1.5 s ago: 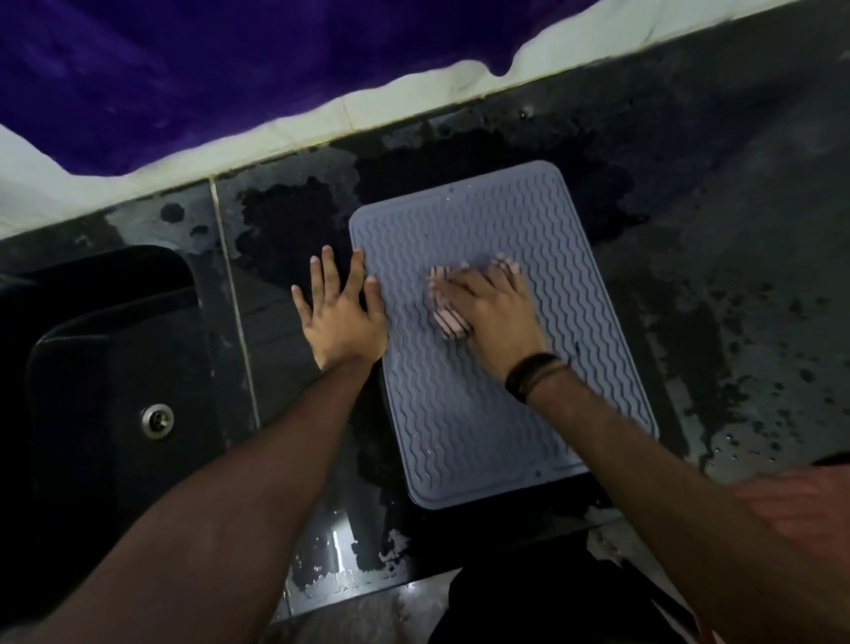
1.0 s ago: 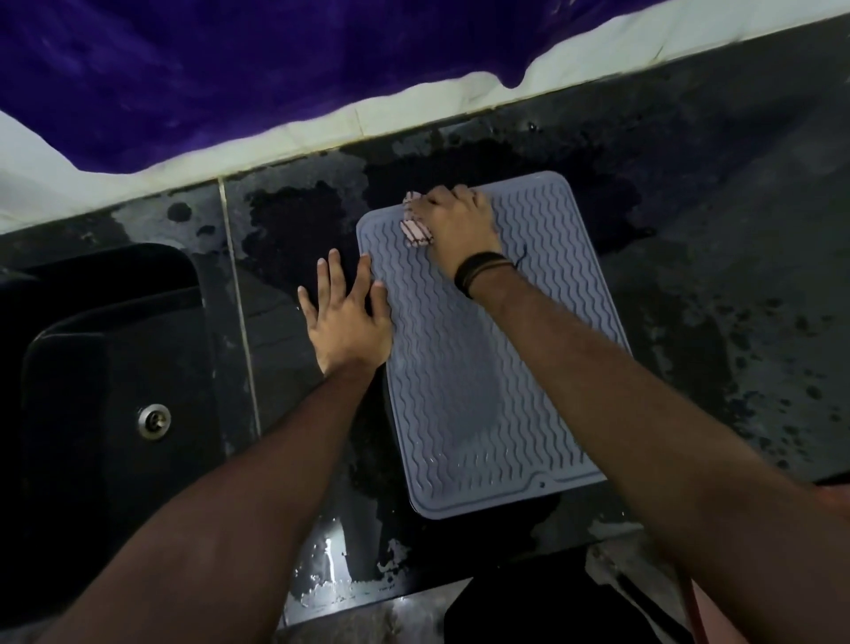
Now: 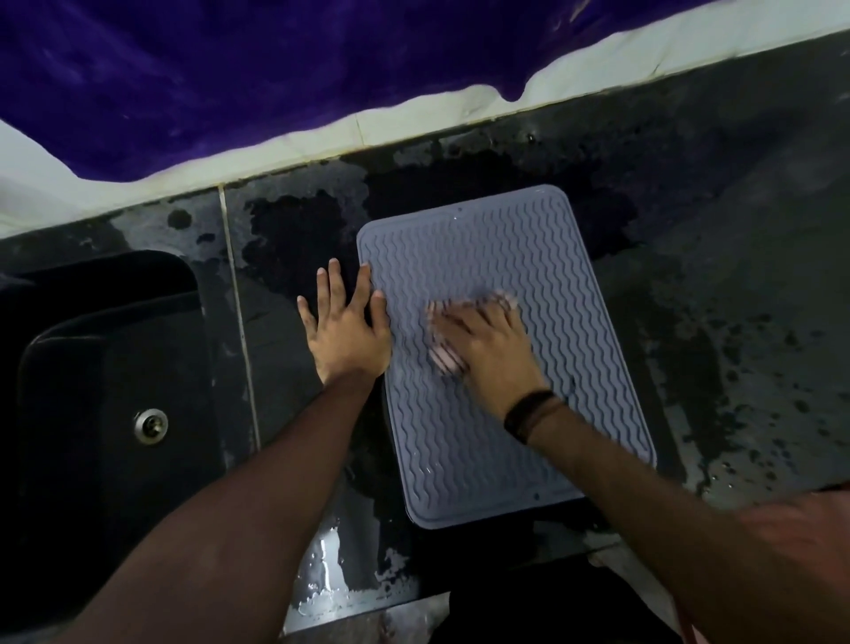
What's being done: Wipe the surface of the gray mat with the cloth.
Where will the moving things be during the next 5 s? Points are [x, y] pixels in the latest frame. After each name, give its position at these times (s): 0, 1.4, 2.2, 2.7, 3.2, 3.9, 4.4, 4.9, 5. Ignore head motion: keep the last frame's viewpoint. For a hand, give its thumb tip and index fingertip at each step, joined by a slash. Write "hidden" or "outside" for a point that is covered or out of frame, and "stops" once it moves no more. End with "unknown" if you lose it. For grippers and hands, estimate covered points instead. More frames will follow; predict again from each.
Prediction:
pink checked cloth: [464, 335] [471, 375] [490, 489] [468, 515] [524, 430] [465, 504] [517, 391] [574, 458] [564, 392]
left hand: [375, 294]/[359, 264] [375, 293]/[359, 265] [385, 292]/[359, 264] [395, 295]/[360, 264] [405, 299]/[362, 264] stops
right hand: [469, 351]/[444, 315] [487, 399]/[455, 362] [516, 520]/[474, 471] [482, 540]/[445, 493] [535, 463]/[511, 411] [479, 528]/[447, 493] [527, 422]/[506, 370] [584, 479]/[568, 436] [580, 414]/[565, 371]

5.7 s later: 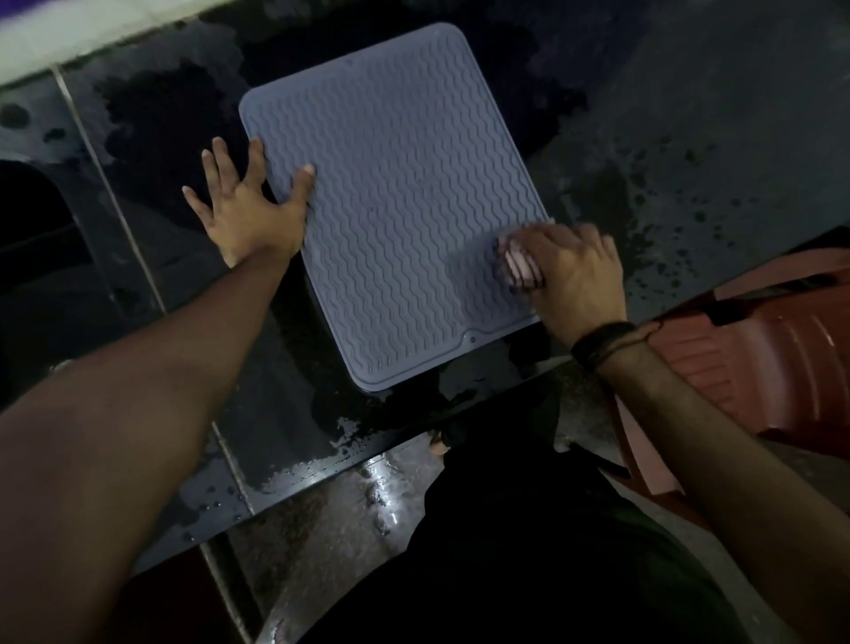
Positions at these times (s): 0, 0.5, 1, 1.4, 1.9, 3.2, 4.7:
pink checked cloth: [529, 263] [542, 291] [530, 298] [509, 197] [509, 196] [415, 217] [311, 84]
right hand: [532, 281]/[525, 237] [538, 310]/[546, 273] [530, 306]/[530, 288] [502, 209]/[513, 180] [489, 194]/[512, 181] [428, 239]/[413, 198] [326, 88]/[307, 61]

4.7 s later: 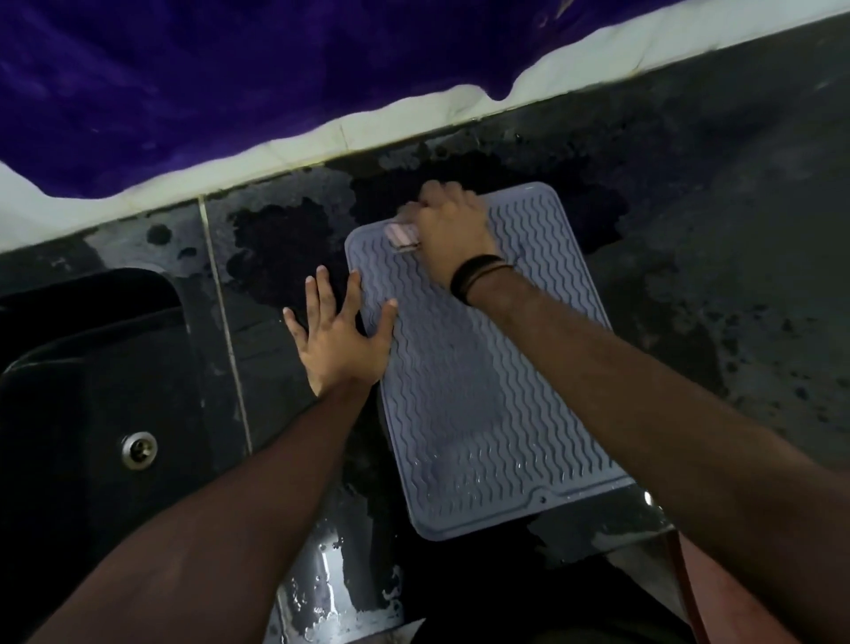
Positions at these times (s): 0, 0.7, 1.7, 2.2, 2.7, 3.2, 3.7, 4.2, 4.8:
pink checked cloth: [414, 231] [477, 208] [523, 209] [424, 243] [534, 192] [572, 286] [578, 327] [440, 356] [451, 348]
right hand: [427, 236]/[413, 211] [484, 221]/[472, 191] [536, 219]/[530, 193] [437, 244]/[421, 221] [535, 211]/[534, 179] [570, 291]/[567, 265] [589, 335]/[581, 307] [446, 368]/[431, 328] [467, 362]/[453, 320]

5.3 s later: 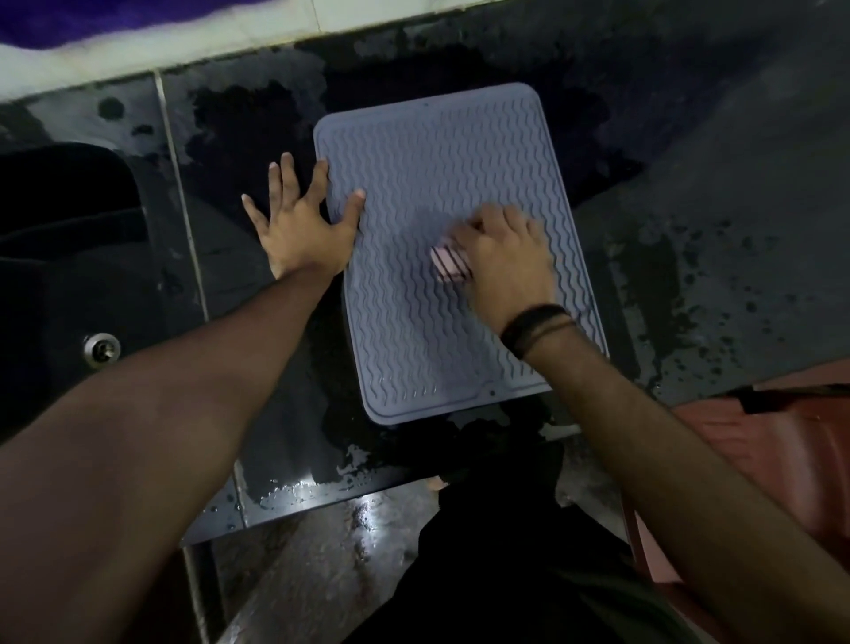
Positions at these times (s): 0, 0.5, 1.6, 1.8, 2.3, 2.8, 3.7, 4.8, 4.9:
pink checked cloth: [460, 258] [487, 346] [440, 284] [467, 352] [457, 305] [482, 321] [364, 241] [497, 197] [509, 192]
right hand: [476, 268]/[462, 231] [497, 365]/[479, 325] [460, 315]/[444, 265] [488, 375]/[471, 331] [474, 339]/[458, 285] [501, 338]/[488, 299] [385, 257]/[366, 216] [510, 185]/[498, 156] [524, 185]/[508, 155]

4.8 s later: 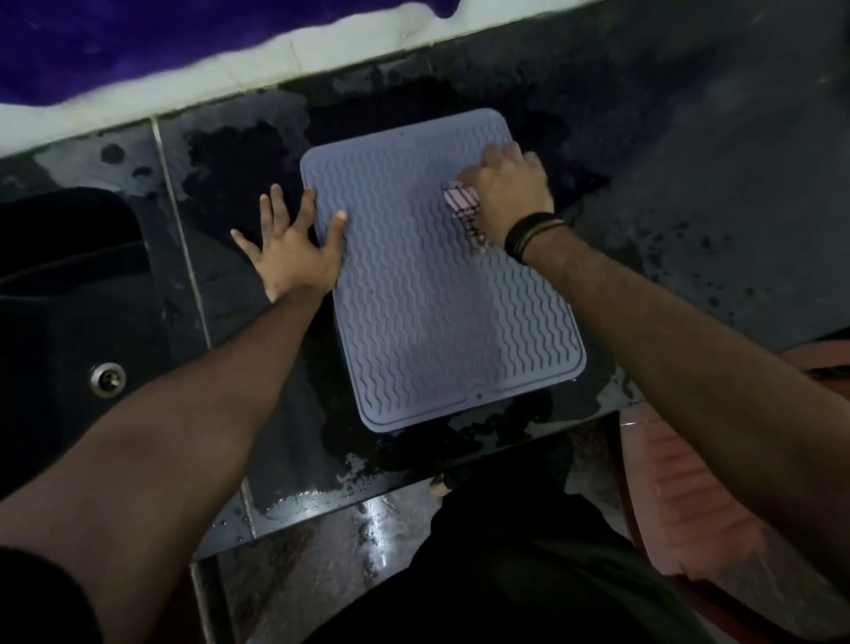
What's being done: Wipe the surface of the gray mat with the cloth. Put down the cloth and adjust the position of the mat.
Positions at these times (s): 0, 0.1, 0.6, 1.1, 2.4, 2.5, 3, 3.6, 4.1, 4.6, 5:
gray ribbed silicone mat: [438, 270] [438, 270] [438, 270] [438, 270] [438, 270] [438, 270] [438, 270] [441, 276] [447, 259] [324, 346] [315, 356]
pink checked cloth: [473, 212] [484, 208] [497, 174] [427, 143] [137, 53] [173, 117] [219, 154] stops
left hand: [340, 214]/[307, 194] [340, 215]/[307, 193] [336, 213]/[305, 190] [335, 212]/[306, 188] [271, 291]/[234, 261] [273, 291]/[235, 262] [273, 293]/[242, 267] [350, 305]/[353, 315] [313, 282]/[330, 265] [193, 393]/[198, 374] [207, 409]/[215, 391]
right hand: [482, 202]/[471, 176] [496, 201]/[480, 175] [494, 153]/[505, 141] [401, 117]/[425, 111] [142, 66]/[110, 23] [188, 133]/[152, 99] [277, 192]/[264, 141] [518, 263]/[541, 263] [552, 182]/[528, 155] [433, 288]/[414, 257] [420, 327]/[410, 302]

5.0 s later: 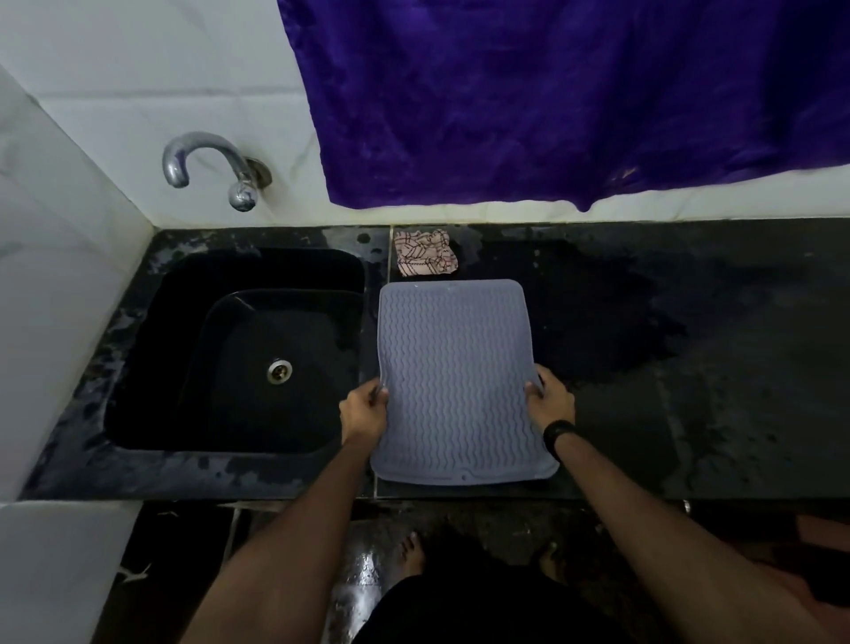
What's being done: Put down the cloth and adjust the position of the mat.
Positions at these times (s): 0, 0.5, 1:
left hand: [380, 391]/[384, 383] [392, 391]/[387, 379] [399, 402]/[380, 373]
right hand: [533, 381]/[527, 365] [540, 379]/[538, 363] [540, 380]/[550, 351]

